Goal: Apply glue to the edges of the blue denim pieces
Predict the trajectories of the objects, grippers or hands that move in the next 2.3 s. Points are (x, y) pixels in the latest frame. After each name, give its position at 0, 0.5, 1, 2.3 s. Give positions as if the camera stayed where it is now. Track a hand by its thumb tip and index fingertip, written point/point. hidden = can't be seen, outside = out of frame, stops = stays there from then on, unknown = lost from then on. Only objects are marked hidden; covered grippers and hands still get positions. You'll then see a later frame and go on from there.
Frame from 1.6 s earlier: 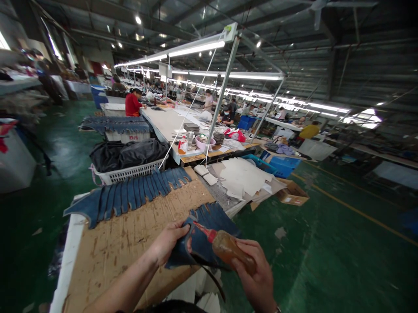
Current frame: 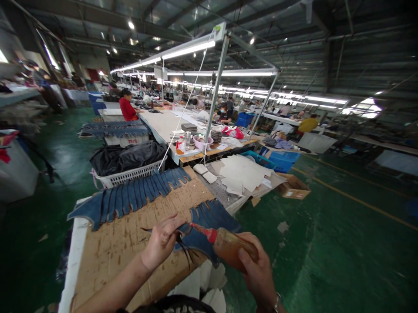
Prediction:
glue squeeze bottle with red nozzle: (231, 247) (227, 250) (222, 258) (206, 249)
blue denim piece: (178, 240) (179, 246) (178, 251) (178, 232)
left hand: (175, 230)/(188, 223) (173, 230)/(188, 224) (171, 230)/(185, 225) (186, 213)/(192, 214)
right hand: (240, 249)/(237, 240) (236, 252)/(233, 244) (232, 256)/(228, 248) (212, 250)/(210, 237)

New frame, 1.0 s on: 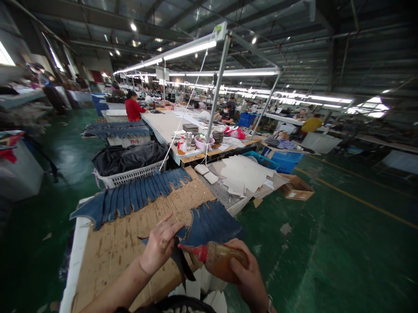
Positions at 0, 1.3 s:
glue squeeze bottle with red nozzle: (222, 260) (206, 251)
blue denim piece: (177, 253) (178, 233)
left hand: (171, 231)/(185, 226) (186, 214)/(192, 215)
right hand: (232, 259)/(228, 250) (212, 252)/(210, 239)

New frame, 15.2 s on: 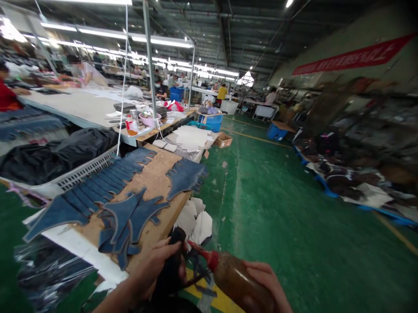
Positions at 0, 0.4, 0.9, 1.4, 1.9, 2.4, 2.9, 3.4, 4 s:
glue squeeze bottle with red nozzle: (238, 281) (229, 216) (223, 187) (241, 176) (241, 177) (241, 170) (248, 175) (250, 181) (240, 182)
blue denim piece: (172, 265) (189, 216) (187, 196) (215, 195) (223, 195) (213, 190) (215, 185) stops
left hand: (182, 242)/(184, 252) (195, 203)/(198, 210) (190, 184)/(193, 190) (214, 183)/(217, 188) (222, 181)/(225, 187) (217, 182)/(216, 190) (214, 184)/(218, 181) stops
right hand: (249, 298)/(249, 275) (233, 224)/(234, 213) (228, 192)/(229, 184) (246, 180)/(244, 173) (247, 179)/(244, 173) (246, 171)/(242, 167) (252, 173)/(248, 171) (257, 178)/(247, 177) (245, 178)/(238, 178)

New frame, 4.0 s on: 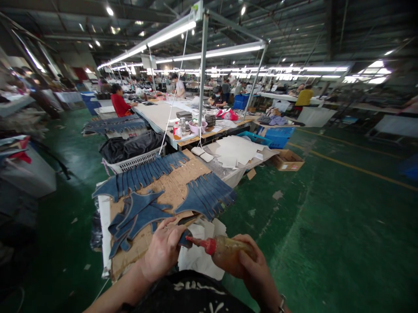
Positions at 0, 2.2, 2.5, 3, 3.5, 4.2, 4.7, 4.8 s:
glue squeeze bottle with red nozzle: (230, 255) (226, 223) (223, 226) (228, 240) (225, 243) (227, 240) (244, 239) (243, 242)
blue denim piece: (182, 239) (203, 225) (199, 237) (186, 234) (181, 241) (182, 248) (186, 242) (185, 234)
left hand: (178, 236)/(189, 234) (193, 218)/(201, 213) (189, 235)/(201, 229) (190, 212)/(193, 221) (188, 218)/(187, 226) (194, 222)/(194, 230) (190, 224)/(194, 230) (185, 223)/(195, 221)
right hand: (241, 255)/(235, 243) (233, 220)/(225, 218) (229, 221)/(224, 223) (234, 237)/(233, 231) (232, 250)/(234, 240) (231, 248)/(234, 238) (249, 240)/(248, 231) (250, 243)/(249, 233)

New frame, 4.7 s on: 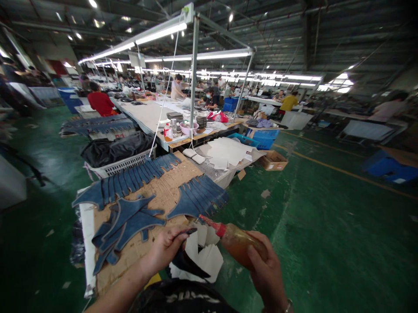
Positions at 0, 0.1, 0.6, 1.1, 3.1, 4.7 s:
glue squeeze bottle with red nozzle: (240, 244) (240, 248) (231, 267) (237, 254) hidden hidden
blue denim piece: (182, 254) (180, 245) (182, 240) (188, 244) (143, 203) (134, 218)
left hand: (185, 233)/(190, 239) (180, 232)/(190, 229) (177, 233)/(190, 230) (183, 239)/(194, 234) (169, 189)/(173, 193) (151, 201)/(149, 199)
right hand: (245, 245)/(244, 236) (247, 248)/(244, 238) (242, 264)/(234, 253) (245, 255)/(240, 246) unknown

